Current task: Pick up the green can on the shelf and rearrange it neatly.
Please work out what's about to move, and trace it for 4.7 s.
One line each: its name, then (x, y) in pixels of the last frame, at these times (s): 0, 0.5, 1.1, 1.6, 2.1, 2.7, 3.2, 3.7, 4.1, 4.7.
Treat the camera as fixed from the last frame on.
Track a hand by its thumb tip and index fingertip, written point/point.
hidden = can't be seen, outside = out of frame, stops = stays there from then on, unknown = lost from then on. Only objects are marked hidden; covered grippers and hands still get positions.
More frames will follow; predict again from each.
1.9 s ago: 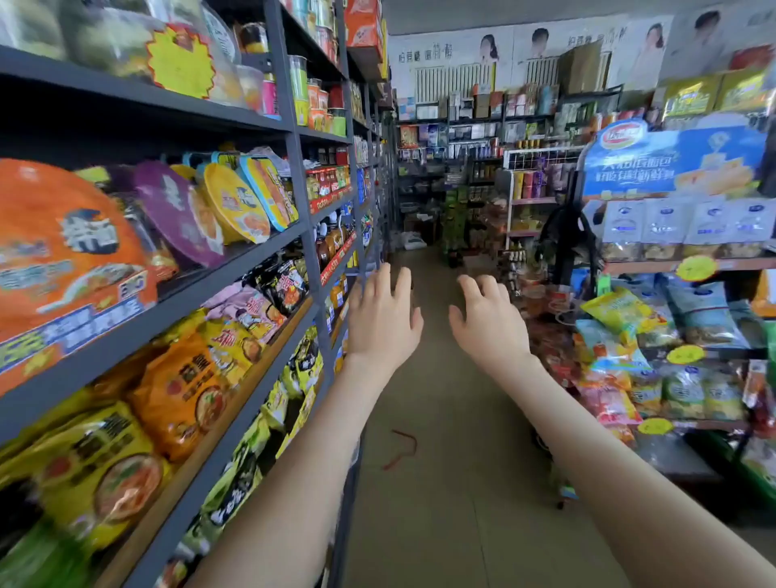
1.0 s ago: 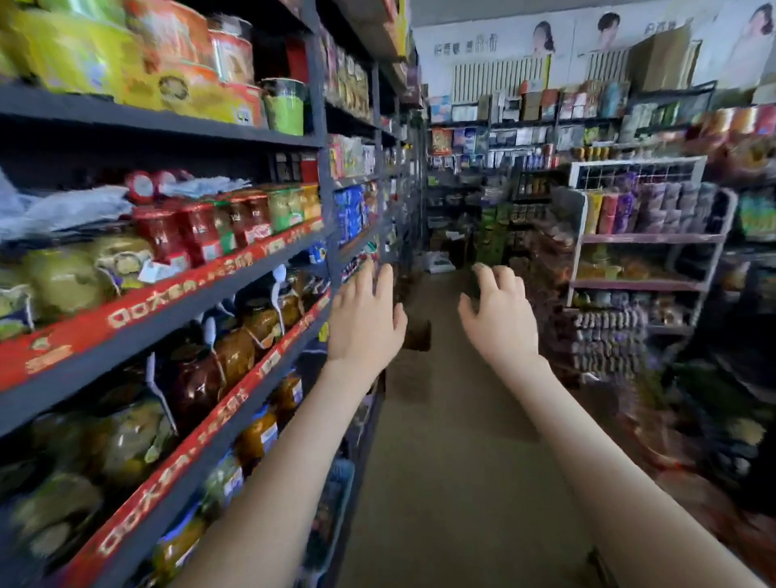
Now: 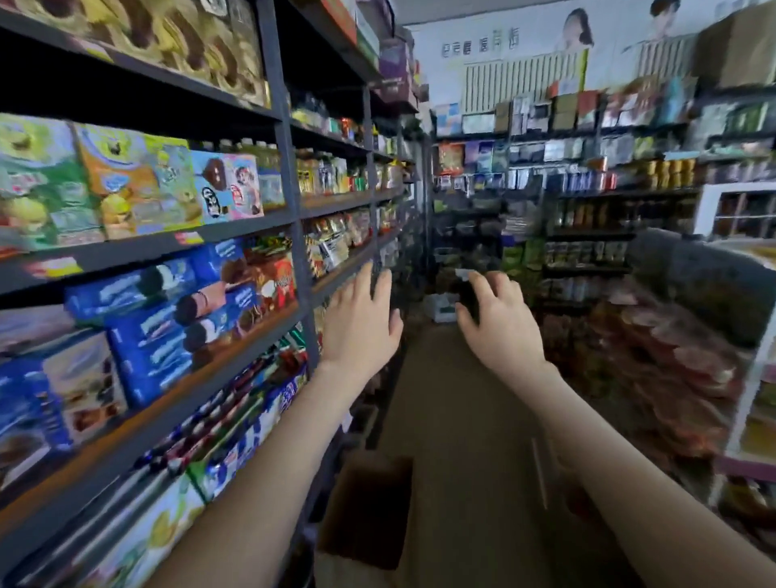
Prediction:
green soda can: hidden hidden hidden (361, 187) (361, 187) (361, 187) (366, 187) (377, 178) (392, 183) (397, 231)
left hand: (397, 308)/(385, 267) (412, 228)/(402, 209) (423, 210)/(417, 198) (406, 199)/(401, 189) (380, 192)/(376, 184) (365, 182)/(361, 170) (366, 186)/(365, 174) (380, 184)/(375, 173) (395, 187)/(383, 185) (402, 229)/(392, 226)
right hand: (460, 305)/(472, 272) (441, 227)/(448, 211) (434, 210)/(435, 200) (413, 197)/(413, 188) (396, 191)/(393, 181) (363, 186)/(358, 172) (365, 186)/(366, 178) (379, 179)/(374, 171) (398, 184)/(392, 181) (403, 236)/(397, 226)

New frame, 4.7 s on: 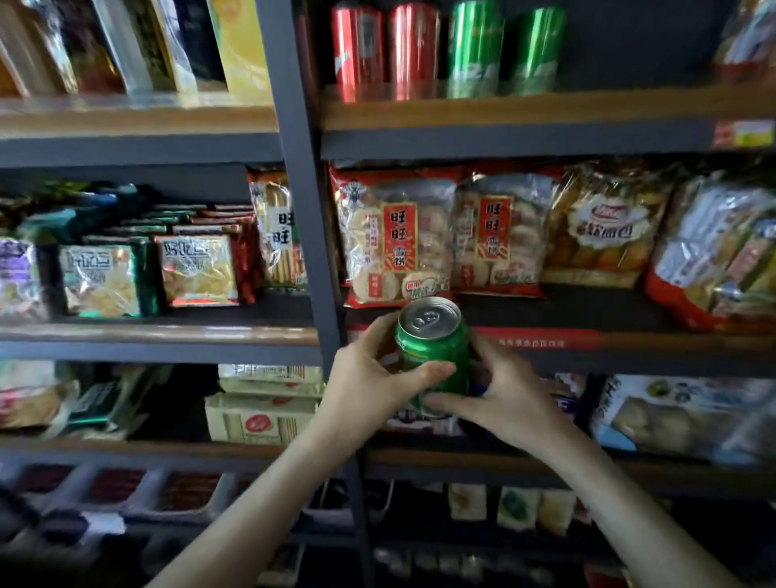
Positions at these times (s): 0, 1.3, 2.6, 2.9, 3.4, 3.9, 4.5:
green soda can: (432, 352) (425, 435) (578, 183) outside (639, 24) (612, 45) (612, 45)
green soda can: (537, 46) (537, 46) (537, 46) (537, 46) (537, 46) (537, 46) (553, 24)
left hand: (451, 367)/(423, 311) (449, 452)/(418, 392) (577, 149)/(541, 143) outside (506, 44)/outside (499, 65)/outside (542, 28)/outside
right hand: (419, 399)/(433, 331) (438, 469)/(431, 397) (593, 275)/(608, 143) outside outside (533, 68)/outside (549, 55)/outside

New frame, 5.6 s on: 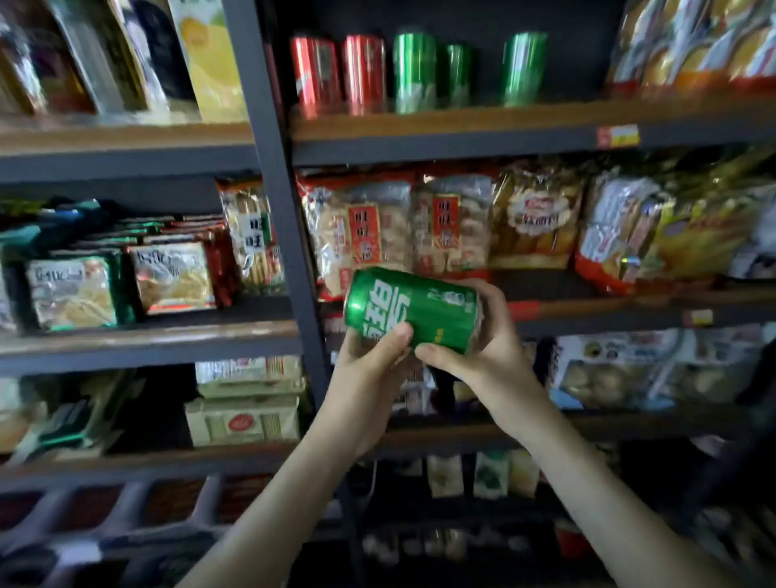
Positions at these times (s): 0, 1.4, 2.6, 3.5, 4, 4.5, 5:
green soda can: (412, 312) (392, 404) outside (552, 62) stops
green soda can: (458, 73) (458, 73) (458, 73) (458, 73) (452, 73) (446, 73) (487, 9)
left hand: (411, 326)/(409, 301) (408, 435)/(377, 366) (484, 61)/(477, 32) (439, 47)/outside (421, 90)/(396, 41) (428, 79)/(414, 8) (448, 39)/outside
right hand: (412, 356)/(444, 285) (411, 436)/(410, 351) (586, 5)/outside (469, 54)/outside (449, 82)/(437, 21) (463, 84)/(432, 19) (483, 34)/outside

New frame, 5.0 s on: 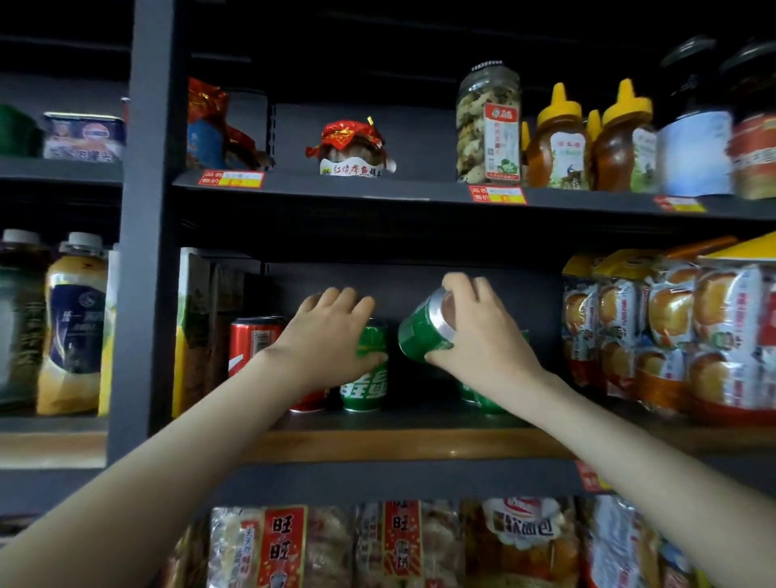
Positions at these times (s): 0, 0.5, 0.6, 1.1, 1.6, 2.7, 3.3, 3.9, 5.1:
green soda can: (428, 327) outside outside outside outside outside outside outside (413, 361)
left hand: (389, 349)/(376, 295) outside outside unknown
right hand: (426, 348)/(437, 281) outside unknown

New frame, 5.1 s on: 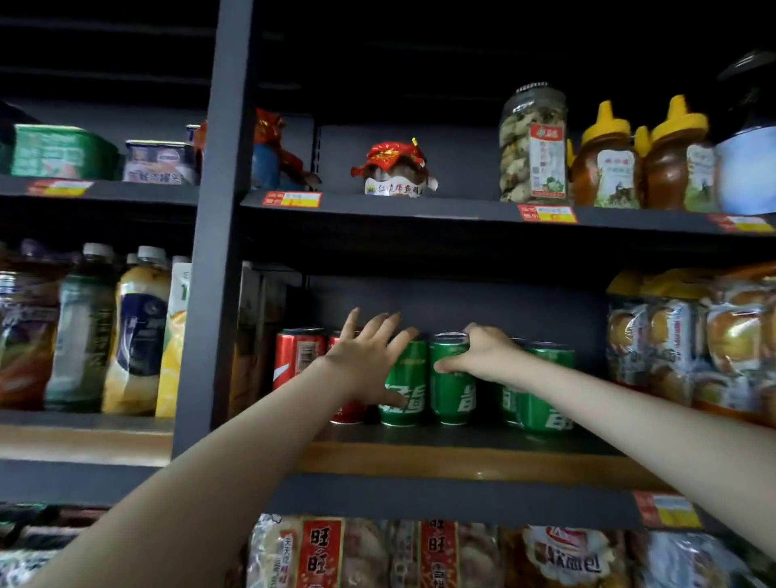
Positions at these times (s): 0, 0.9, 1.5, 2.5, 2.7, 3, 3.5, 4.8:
green soda can: (514, 388) (514, 388) (514, 388) (514, 388) (514, 388) (519, 380) (479, 382) (456, 382)
green soda can: (549, 390) (549, 390) (530, 385) (445, 376) (449, 373) (449, 373) (449, 373) hidden
left hand: (408, 396)/(412, 320) (400, 410)/(409, 325) (394, 413)/(419, 342) (391, 414)/(416, 350) (390, 415)/(418, 352) (384, 418)/(405, 333) (380, 425)/(401, 332) (412, 385)/(410, 327)
right hand: (430, 366)/(462, 331) (441, 378)/(428, 318) (510, 394)/(501, 336) (446, 404)/(421, 336) (468, 391)/(445, 312) (506, 382)/(504, 340) (474, 413)/(448, 332) (457, 396)/(438, 323)

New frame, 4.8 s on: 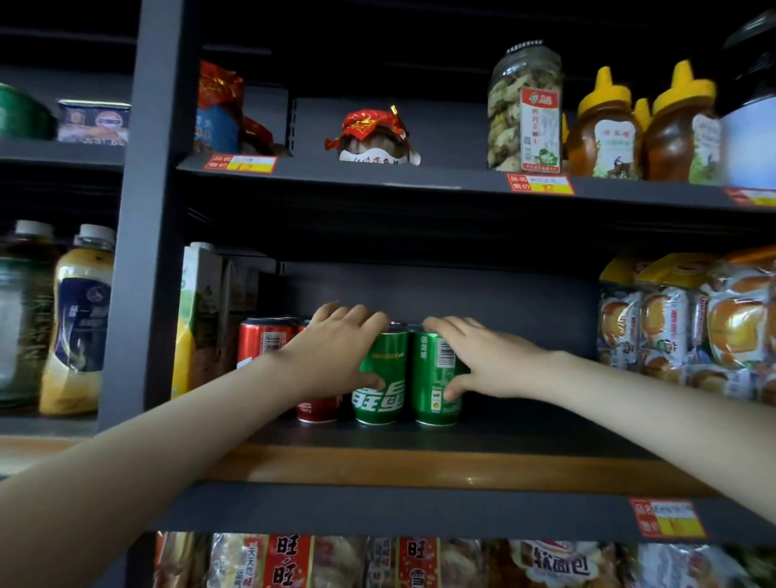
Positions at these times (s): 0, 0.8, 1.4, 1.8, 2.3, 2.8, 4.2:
green soda can: (381, 373) (370, 330) hidden hidden hidden hidden outside
left hand: (390, 379)/(389, 315) (389, 333)/(345, 261) unknown
right hand: (439, 390)/(420, 311) (374, 371)/(395, 276) unknown

